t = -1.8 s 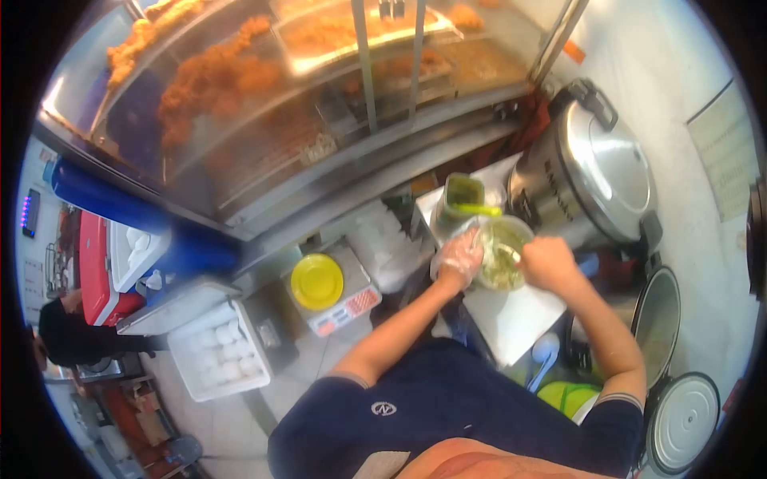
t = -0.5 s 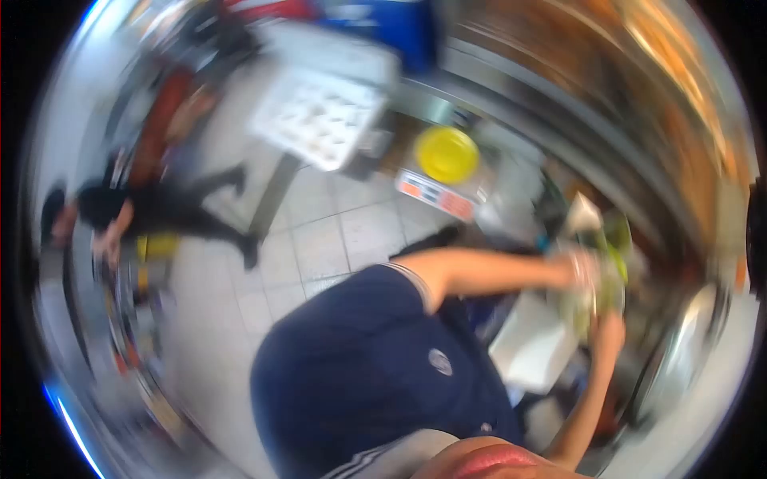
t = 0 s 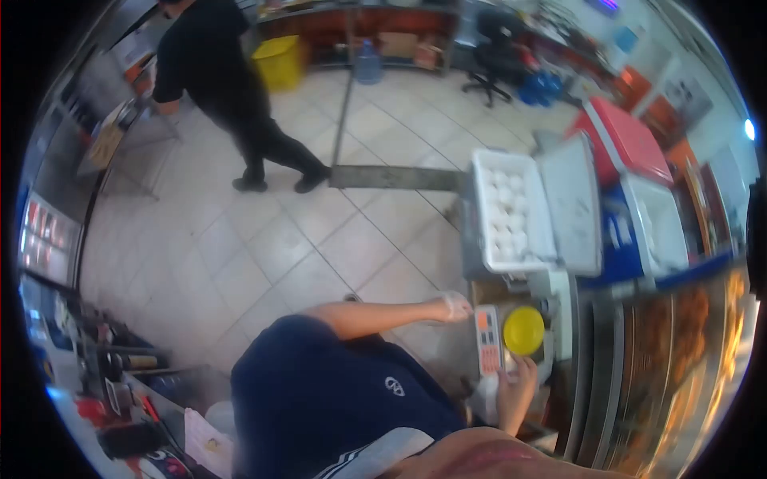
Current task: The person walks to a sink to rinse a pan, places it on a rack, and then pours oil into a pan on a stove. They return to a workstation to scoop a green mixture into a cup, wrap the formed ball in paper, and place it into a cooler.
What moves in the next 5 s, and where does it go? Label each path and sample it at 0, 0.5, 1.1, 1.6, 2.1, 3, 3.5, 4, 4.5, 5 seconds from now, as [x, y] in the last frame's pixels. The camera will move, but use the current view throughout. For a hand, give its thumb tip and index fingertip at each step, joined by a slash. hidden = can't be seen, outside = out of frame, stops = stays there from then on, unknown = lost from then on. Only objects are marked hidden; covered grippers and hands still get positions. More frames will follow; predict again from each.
left hand: [466, 317]/[468, 316] [302, 194]/[306, 196] [214, 224]/[216, 229] [196, 164]/[196, 167] [162, 118]/[164, 121] [164, 77]/[166, 80] [154, 85]/[155, 87] [145, 100]/[146, 103] [134, 98]/[136, 99] [126, 99]/[127, 101]
right hand: [508, 376]/[521, 359] [410, 288]/[411, 293] [306, 97]/[309, 100] [258, 117]/[262, 120] [207, 69]/[210, 70] [214, 41]/[216, 41] [192, 62]/[193, 61] [150, 70]/[150, 71] [139, 64]/[139, 66] [147, 57]/[149, 59]

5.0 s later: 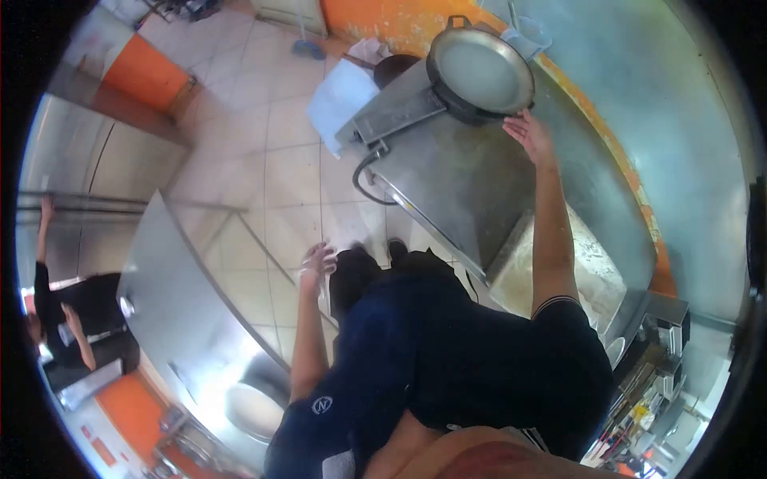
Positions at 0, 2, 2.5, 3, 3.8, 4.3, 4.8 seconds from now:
two-handled metal pan: [481, 72] outside outside outside [135, 5] [132, 3] outside
left hand: [324, 248]/[326, 242] [203, 88]/[204, 91] [172, 87]/[172, 90] [171, 38]/[173, 37] [126, 59]/[127, 58] [122, 51]/[123, 52] [118, 52]/[118, 54]
right hand: [528, 111]/[518, 115] outside outside outside outside outside outside

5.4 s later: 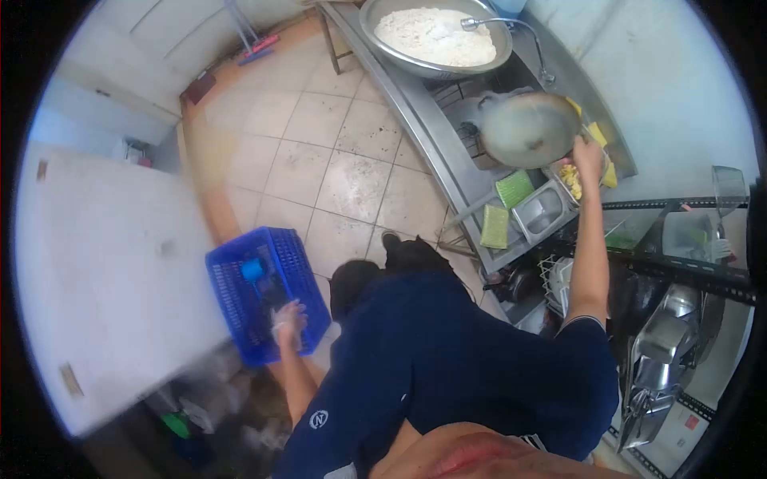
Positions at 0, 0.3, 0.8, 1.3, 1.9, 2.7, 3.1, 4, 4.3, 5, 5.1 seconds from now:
two-handled metal pan: [530, 129] [544, 107] [532, 115] [547, 104] [560, 124] [561, 118] [593, 91] [554, 235] [452, 390] [497, 402] [513, 397]
left hand: [294, 306]/[296, 302] [264, 215]/[268, 216] [345, 27]/[352, 25] [547, 75]/[546, 74] [551, 84]/[552, 83] outside outside [420, 5]/[427, 7] [427, 213]/[436, 219] [466, 323]/[472, 324] [481, 329]/[486, 329]
right hand: [576, 138]/[571, 146] [585, 102]/[592, 114] [591, 127]/[585, 142] [601, 126]/[596, 136] [615, 147]/[609, 152] [621, 149]/[613, 154] [587, 129]/[585, 132] [464, 289]/[461, 283] [373, 415]/[375, 407] [452, 429]/[451, 426] [473, 425]/[471, 421]

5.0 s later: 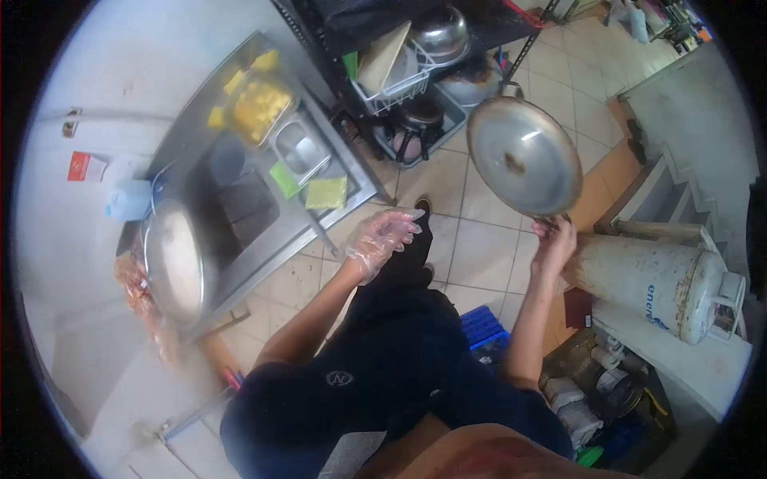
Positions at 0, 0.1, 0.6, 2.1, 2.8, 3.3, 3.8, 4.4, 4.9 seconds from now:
two-handled metal pan: [524, 157] [517, 132] [536, 93] outside [589, 94] [549, 16] [507, 33] [497, 14] outside
left hand: [405, 229]/[409, 219] [415, 206]/[418, 197] [441, 108]/[443, 99] [463, 105]/[459, 104] [500, 106]/[500, 105] [545, 89]/[541, 89] [553, 87]/[546, 81] [550, 80]/[546, 81] [594, 40]/[593, 42]
right hand: [560, 218]/[558, 216] [556, 186]/[553, 187] [568, 133]/[563, 136] outside [617, 132]/[619, 131] [574, 31]/[576, 31] [519, 22]/[520, 11] [533, 43]/[539, 37] [635, 115]/[634, 120]

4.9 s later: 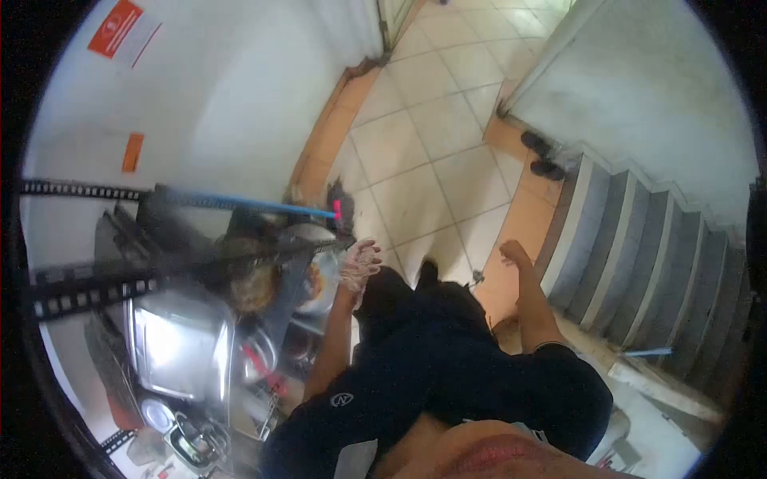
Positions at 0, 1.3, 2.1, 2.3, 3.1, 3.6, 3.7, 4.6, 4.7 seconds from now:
left hand: [367, 250]/[371, 242] [394, 62]/[390, 69] [442, 286]/[435, 284] [451, 297]/[446, 295] [389, 47]/[390, 54] outside outside outside outside
right hand: [498, 247]/[499, 250] outside [408, 99]/[408, 98] [392, 125]/[393, 126] [518, 59]/[518, 60] [528, 12]/[529, 17] [540, 17]/[541, 22] outside outside

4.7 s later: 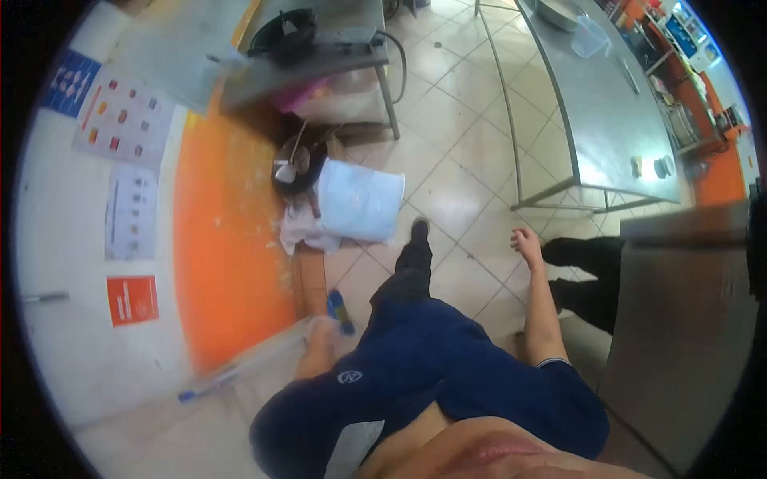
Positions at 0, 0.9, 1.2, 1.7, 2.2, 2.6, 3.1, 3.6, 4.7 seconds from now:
left hand: [335, 323]/[336, 327] [417, 17]/[417, 21] [422, 7]/[422, 9] outside outside outside outside outside outside
right hand: [516, 237]/[512, 239] [496, 7]/[495, 11] outside outside outside outside outside outside outside

